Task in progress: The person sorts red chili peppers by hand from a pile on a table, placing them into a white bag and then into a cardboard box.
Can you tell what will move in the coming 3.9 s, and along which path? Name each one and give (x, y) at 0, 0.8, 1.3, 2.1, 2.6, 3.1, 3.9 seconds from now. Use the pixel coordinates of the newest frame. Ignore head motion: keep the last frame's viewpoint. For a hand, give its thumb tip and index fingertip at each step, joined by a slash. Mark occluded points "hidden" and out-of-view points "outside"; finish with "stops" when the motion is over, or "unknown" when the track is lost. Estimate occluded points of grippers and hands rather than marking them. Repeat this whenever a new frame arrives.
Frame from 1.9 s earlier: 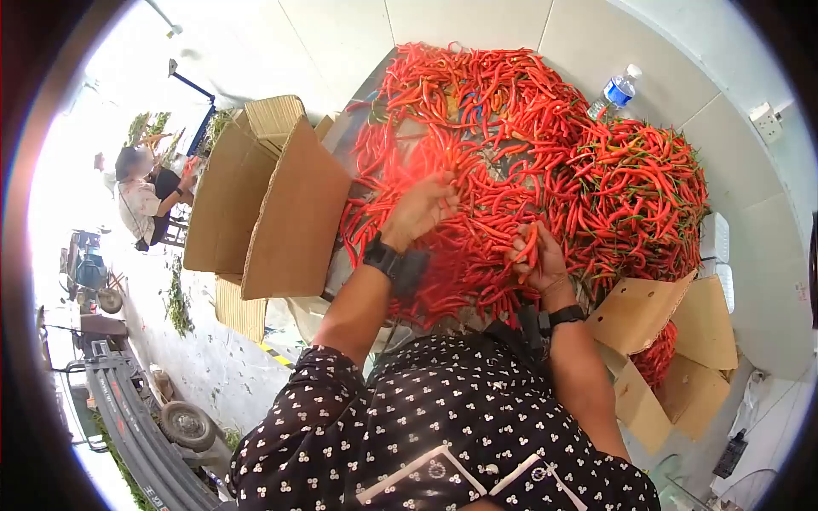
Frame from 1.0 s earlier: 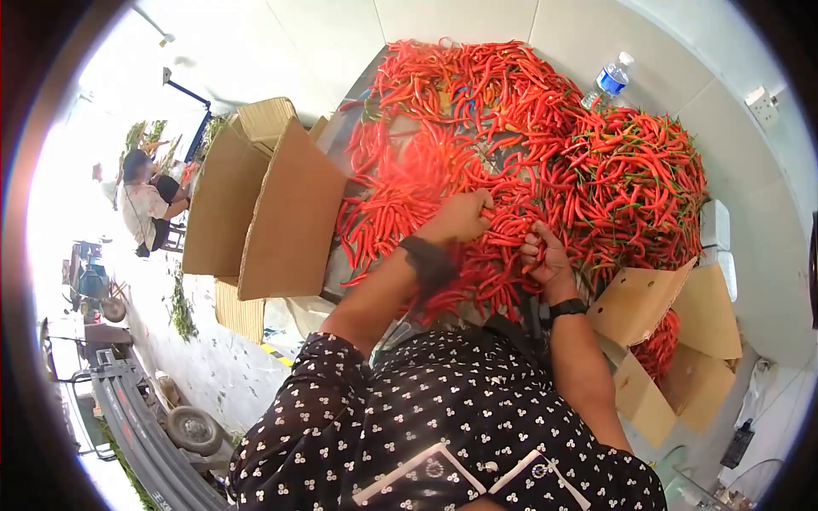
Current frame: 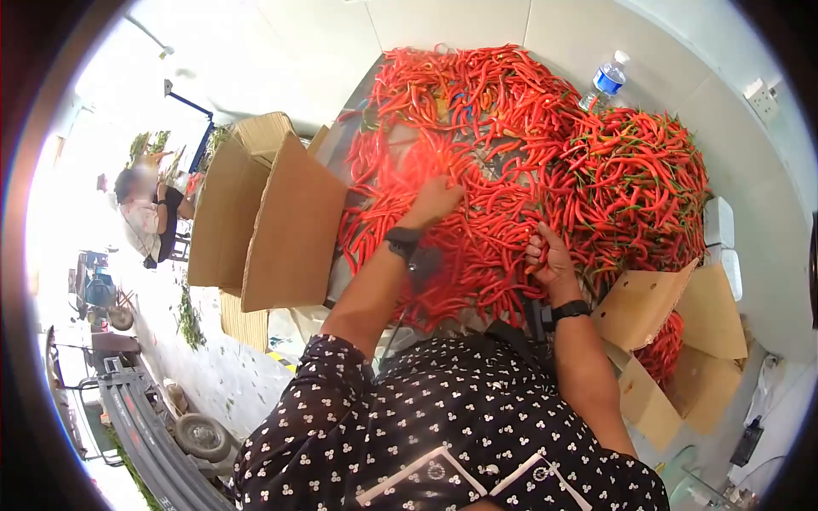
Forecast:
few red chili peppers: hidden (437, 199) (460, 190) (232, 167) hidden hidden hidden
left hand: (462, 191)/(456, 198) (441, 178)/(447, 184) (466, 197)/(462, 188) (245, 157)/(237, 159) (463, 186)/(452, 184) (463, 182)/(456, 175) (479, 201)/(478, 195)

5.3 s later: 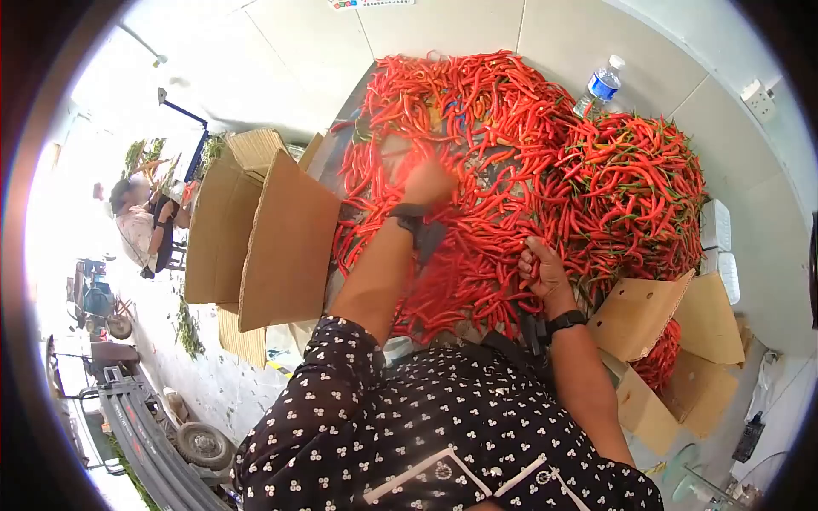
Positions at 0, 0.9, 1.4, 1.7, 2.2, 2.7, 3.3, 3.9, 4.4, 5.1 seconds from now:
left hand: (447, 180)/(438, 182) (421, 153)/(426, 156) (468, 169)/(452, 166) (462, 175)/(452, 169) (460, 179)/(454, 176) (472, 178)/(470, 175) (515, 219)/(516, 217) (543, 226)/(521, 220) (532, 229)/(518, 206) (461, 177)/(453, 178)
right hand: (531, 239)/(529, 243) (531, 238)/(532, 245) (531, 239)/(530, 243) (530, 241)/(530, 244) (530, 240)/(530, 243) (530, 239)/(530, 242) (538, 229)/(531, 234) (553, 217)/(524, 211) (533, 228)/(513, 224) (533, 238)/(526, 233)

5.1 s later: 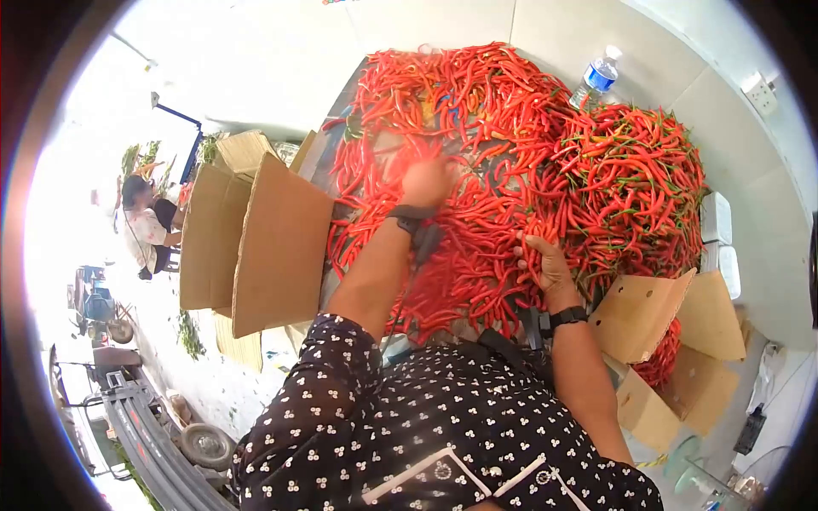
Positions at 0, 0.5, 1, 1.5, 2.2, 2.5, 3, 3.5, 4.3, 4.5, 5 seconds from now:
handful of red chili peppers: hidden hidden hidden hidden (471, 172) (472, 192) (485, 193) (498, 193) (444, 171) (432, 166) (410, 165)
left hand: (455, 172)/(447, 174) (471, 180)/(464, 177) (469, 184)/(468, 177) (490, 192)/(489, 189) (478, 185)/(475, 186) (489, 202)/(487, 208) (500, 209)/(495, 207) (503, 212)/(498, 214) (434, 180)/(420, 177) (439, 178)/(427, 178) (432, 178)/(430, 184)

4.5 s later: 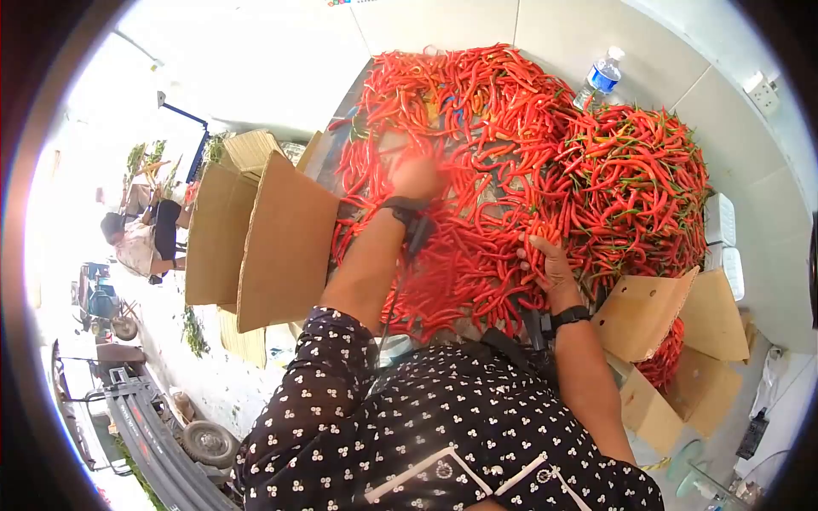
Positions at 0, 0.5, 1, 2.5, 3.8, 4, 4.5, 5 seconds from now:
bunch of orange-red chili peppers: (538, 249) (538, 249) (538, 248) (538, 247) (437, 277) (400, 315) (330, 385) hidden
handful of red chili peppers: (437, 166) (414, 165) hidden (396, 166) (312, 359) (314, 371) hidden hidden
left hand: (444, 178)/(432, 178) (436, 178)/(434, 184) (484, 198)/(482, 195) (410, 178)/(402, 167) (311, 349)/(314, 348) (316, 360)/(319, 363) (327, 380)/(306, 376) (341, 372)/(320, 357)

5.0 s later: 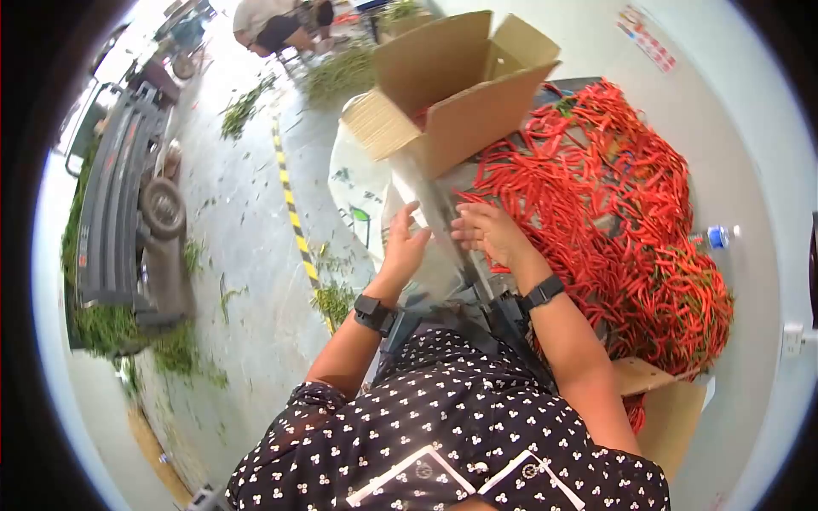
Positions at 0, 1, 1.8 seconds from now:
left hand: (426, 231)/(416, 205) (587, 225)/(592, 222) (597, 207)/(604, 207)
right hand: (466, 213)/(459, 211) (596, 262)/(592, 260) (602, 274)/(597, 271)

